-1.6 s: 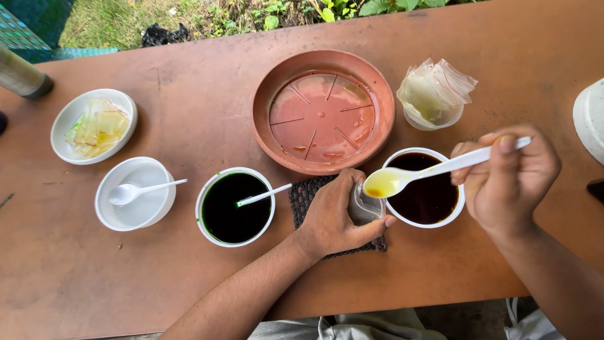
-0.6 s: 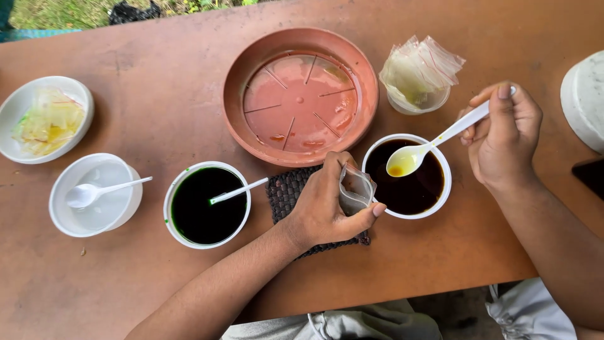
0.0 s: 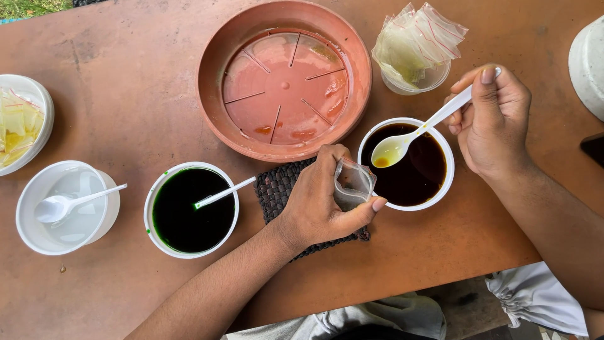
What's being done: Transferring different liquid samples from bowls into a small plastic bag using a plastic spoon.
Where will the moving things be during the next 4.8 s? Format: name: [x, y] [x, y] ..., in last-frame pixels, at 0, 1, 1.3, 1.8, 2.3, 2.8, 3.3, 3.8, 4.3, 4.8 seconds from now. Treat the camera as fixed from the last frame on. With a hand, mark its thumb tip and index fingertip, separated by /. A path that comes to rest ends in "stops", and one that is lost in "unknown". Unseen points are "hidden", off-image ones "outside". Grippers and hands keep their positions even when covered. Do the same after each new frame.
white plastic spoon stained yellow: [428, 125] [428, 140] [429, 144] [430, 149] [431, 150] [439, 143] [436, 156] [455, 143] [428, 133] [428, 139]
right hand: [484, 67]/[461, 92] [467, 75]/[445, 107] [464, 80]/[443, 108] [459, 82]/[441, 113] [457, 83]/[440, 115] [483, 72]/[465, 100] [510, 120]/[483, 131] [550, 110]/[513, 118] [483, 70]/[457, 100] [468, 76]/[445, 107]

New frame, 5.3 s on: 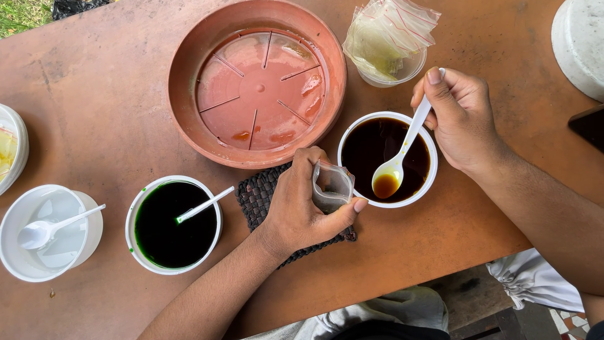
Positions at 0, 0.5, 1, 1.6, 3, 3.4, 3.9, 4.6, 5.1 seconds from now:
white plastic spoon stained yellow: [408, 141] [411, 144] [416, 144] [419, 135] [408, 165] [409, 173] [436, 122] [423, 123] [417, 133]
right hand: [428, 72]/[416, 106] [426, 72]/[417, 109] [432, 67]/[423, 102] [452, 56]/[440, 92] [468, 142]/[449, 141] [471, 157]/[451, 152] [528, 62]/[491, 93] [476, 51]/[452, 91] [454, 60]/[435, 98]

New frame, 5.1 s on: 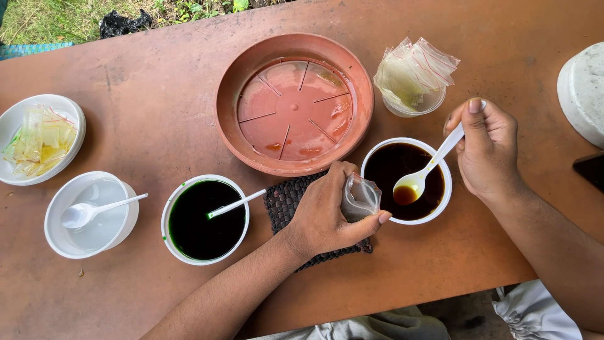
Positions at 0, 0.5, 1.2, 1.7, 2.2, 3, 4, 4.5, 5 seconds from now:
white plastic spoon stained yellow: [436, 159] [442, 157] [451, 152] [431, 171] [430, 158] [435, 150] [452, 146] [440, 159] [439, 181]
right hand: [473, 99]/[454, 130] [487, 93]/[468, 127] [512, 92]/[487, 123] [501, 136]/[474, 153] [509, 112]/[474, 130] [480, 86]/[459, 115] [515, 82]/[490, 110] [515, 108]/[488, 133] [519, 161]/[494, 161]

